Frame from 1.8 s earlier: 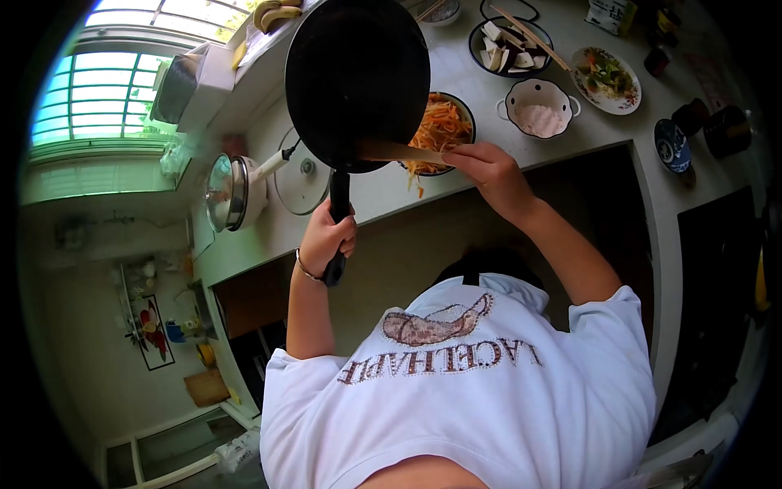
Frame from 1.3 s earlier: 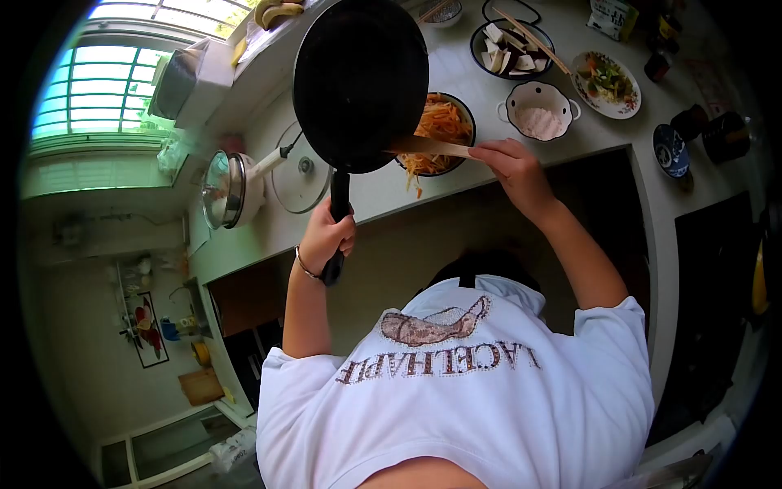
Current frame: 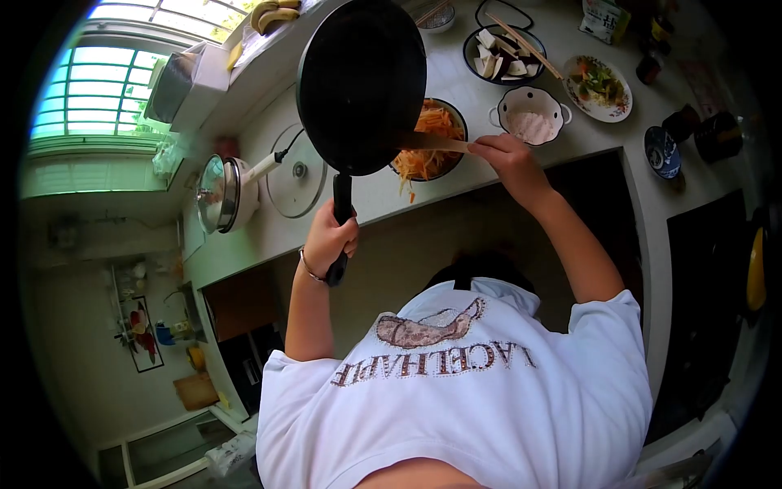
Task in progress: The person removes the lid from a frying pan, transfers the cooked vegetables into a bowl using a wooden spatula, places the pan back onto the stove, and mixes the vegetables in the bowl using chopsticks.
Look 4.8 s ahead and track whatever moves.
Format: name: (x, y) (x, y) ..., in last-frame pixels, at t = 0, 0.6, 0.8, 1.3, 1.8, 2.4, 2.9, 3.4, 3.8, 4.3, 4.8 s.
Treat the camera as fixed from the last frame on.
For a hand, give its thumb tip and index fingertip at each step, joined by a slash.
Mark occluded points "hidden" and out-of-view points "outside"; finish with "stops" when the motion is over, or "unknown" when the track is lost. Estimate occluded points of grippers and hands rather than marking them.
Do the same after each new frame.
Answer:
black frying pan: (362, 88) (351, 92) (358, 94) (360, 94) (369, 95) (367, 98) (371, 104) (372, 104) (365, 105) (366, 107) (357, 104)
wooden spatula: (437, 143) (415, 112) (387, 53) (377, 145) (364, 85) (398, 98) (403, 65) (408, 58) (414, 69) (410, 58) (364, 69)
left hand: (357, 221)/(351, 215) (347, 227)/(342, 222) (350, 229)/(347, 226) (349, 230)/(348, 226) (352, 235)/(352, 230) (349, 234)/(346, 230) (350, 237)/(345, 231) (347, 242)/(344, 234) (343, 242)/(340, 235) (345, 245)/(340, 239) (344, 239)/(340, 233)
right hand: (489, 158)/(473, 145) (473, 141)/(459, 122) (436, 88)/(428, 68) (440, 162)/(420, 150) (412, 114)/(400, 94) (451, 128)/(432, 109) (469, 99)/(445, 78) (466, 95)/(442, 74) (470, 103)/(451, 85) (464, 94)/(448, 76) (417, 103)/(399, 81)

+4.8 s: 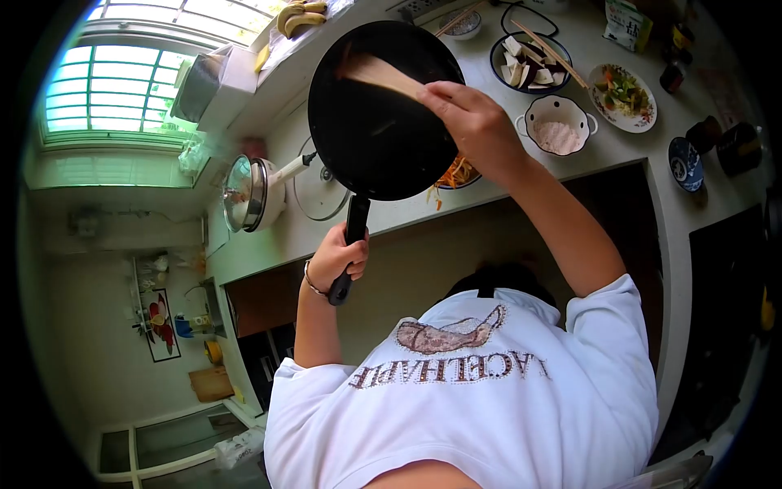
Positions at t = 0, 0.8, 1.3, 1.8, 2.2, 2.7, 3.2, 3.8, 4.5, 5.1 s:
black frying pan: (385, 112) (378, 110) (385, 107) (394, 104) (390, 105) (387, 109) (397, 116) (392, 116) (384, 108) (370, 105)
wooden spatula: (391, 78) (416, 155) (388, 155) (442, 60) (458, 91) (464, 98) (471, 119) (469, 138) (457, 151) (421, 154)
left hand: (369, 246)/(366, 240) (362, 244)/(360, 238) (367, 244)/(364, 239) (370, 245)/(365, 236) (364, 247)/(359, 238) (360, 252)/(356, 242) (354, 255)/(352, 246) (341, 258)/(341, 247) (339, 248)/(339, 237) (337, 243)/(337, 233)
right hand: (444, 114)/(427, 91) (477, 183)/(457, 172) (459, 184)/(433, 170) (496, 103)/(476, 83) (505, 135)/(488, 115) (500, 143)/(483, 120) (500, 158)/(485, 139) (500, 179)/(488, 158) (490, 181)/(476, 166) (464, 178)/(444, 165)

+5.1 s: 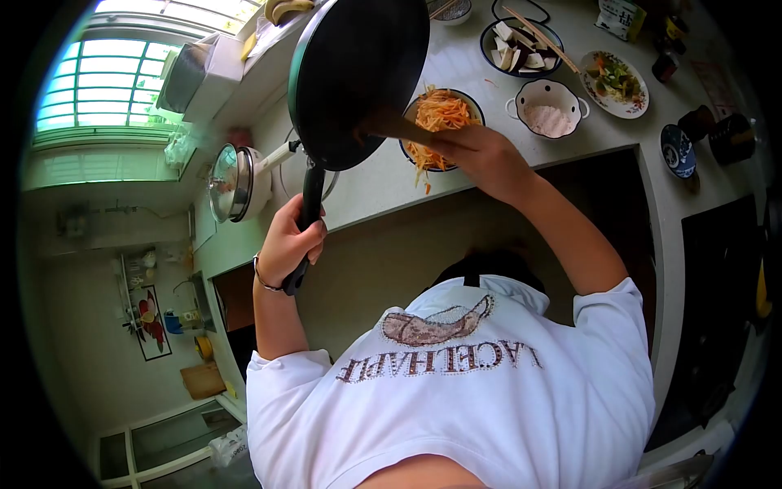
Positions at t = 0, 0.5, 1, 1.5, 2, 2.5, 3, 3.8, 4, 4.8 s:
black frying pan: (358, 82) (354, 74) (354, 66) (352, 58) (325, 52) (326, 62) (309, 77) (299, 104) (297, 103) (271, 123)
wooden spatula: (411, 131) (411, 128) (445, 120) (430, 115) (453, 121) (459, 139) (468, 120) (471, 137) (472, 135) (431, 129)
left hand: (323, 224)/(323, 214) (325, 220)/(321, 210) (325, 212)/(324, 201) (327, 203)/(324, 192) (315, 198)/(314, 190) (314, 199)/(321, 192) (310, 212)/(313, 206) (314, 232)/(315, 225) (310, 231)/(313, 225) (272, 246)/(282, 238)
right hand: (455, 155)/(434, 142) (460, 152)/(436, 137) (488, 141)/(467, 127) (476, 142)/(459, 127) (502, 150)/(494, 137) (498, 157)/(493, 146) (493, 143)/(486, 131) (512, 155)/(497, 146) (517, 157)/(502, 146) (470, 161)/(448, 147)

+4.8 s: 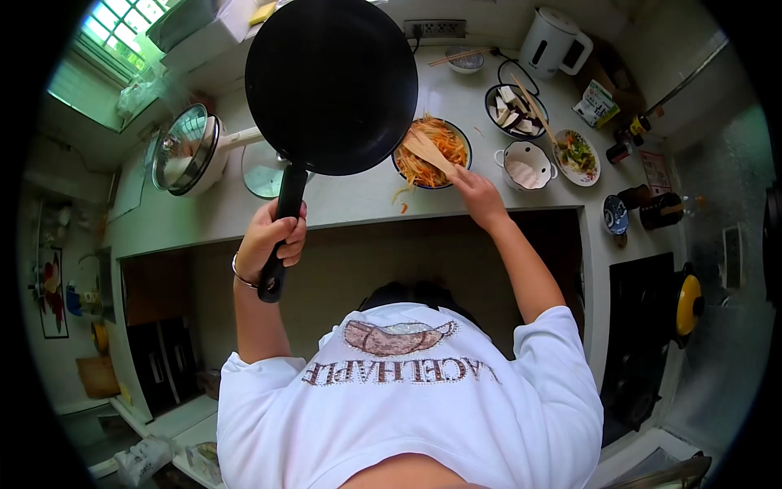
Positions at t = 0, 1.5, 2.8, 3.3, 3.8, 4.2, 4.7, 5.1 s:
black frying pan: (331, 87) (657, 426) (660, 395) stops
wooden spatula: (433, 155) (447, 167) (447, 167) (447, 167) (437, 160) (443, 144) (452, 145) (436, 166)
left hand: (297, 217)/(305, 212) (629, 453)/(622, 457) (626, 415)/(615, 418) (514, 311)/(518, 312) (386, 249)/(398, 251) (371, 223)/(384, 223) (366, 184)/(374, 178) (438, 182)/(450, 181)
right hand: (465, 191)/(452, 175) (616, 447)/(617, 447) (599, 437)/(595, 431) (547, 327)/(547, 329) (469, 179)/(465, 186) (477, 165)/(475, 167) (488, 171)/(486, 160) (468, 191)/(457, 176)

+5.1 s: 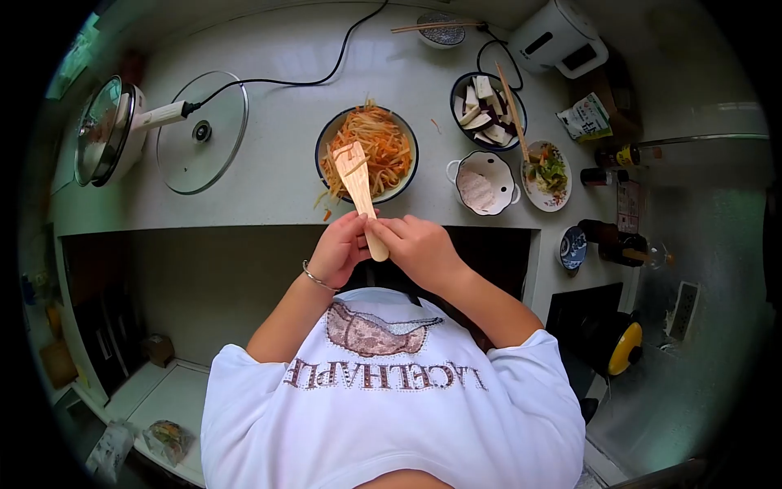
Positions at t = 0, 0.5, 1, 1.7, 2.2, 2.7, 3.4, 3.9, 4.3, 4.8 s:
wooden spatula: (360, 196) (351, 191) (340, 186) (318, 200) (316, 200) (326, 191) (312, 198) (301, 204) (305, 201) (326, 169)
pair of long wooden chopsticks: (513, 111) (513, 111) (534, 107) (406, 203) (413, 184) (446, 190) (416, 207) (390, 221) (404, 203) (446, 218)
left hand: (361, 215)/(378, 211) (351, 222)/(359, 208) (331, 219)/(341, 216) (301, 231)/(315, 230) (297, 233)/(311, 232) (311, 221)/(306, 214) (298, 232)/(288, 221) (290, 237)/(279, 230) (288, 242)/(277, 233) (301, 221)/(290, 209)
right hand: (395, 240)/(383, 219) (525, 120)/(518, 116) (543, 121)/(538, 111) (417, 209)/(412, 201) (416, 191)/(413, 180) (454, 204)/(455, 193) (418, 222)/(416, 213) (401, 237)/(397, 232) (408, 221)/(405, 211) (460, 251)/(467, 247)

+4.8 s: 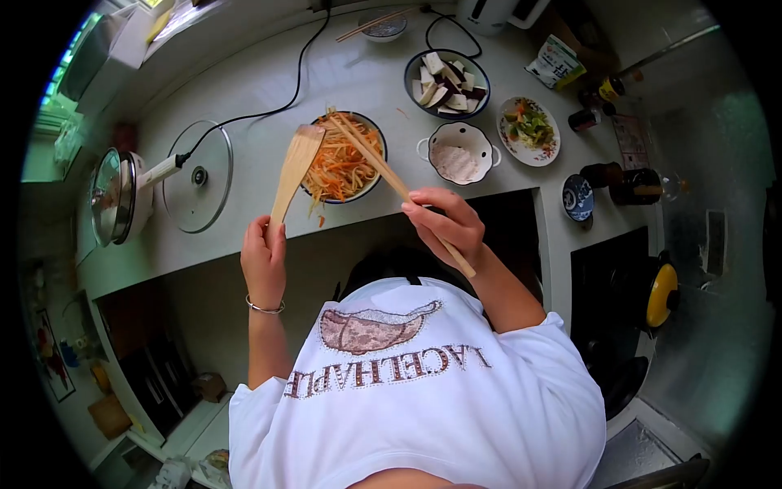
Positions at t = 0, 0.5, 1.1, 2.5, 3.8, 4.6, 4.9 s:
wooden spatula: (291, 177) (535, 167) (526, 133) (469, 150) stops
pair of long wooden chopsticks: (401, 191) (598, 226) (579, 220) (341, 213) (329, 206) (327, 199) (324, 195)
left hand: (278, 227)/(268, 219) (522, 203)/(516, 186) (527, 168)/(510, 149) (305, 281)/(308, 272) unknown
right hand: (412, 216)/(407, 208) (600, 251)/(602, 241) (582, 239)/(583, 230) (356, 220)/(342, 217) (338, 214)/(328, 208) (332, 203)/(324, 198) (333, 199)/(323, 194)

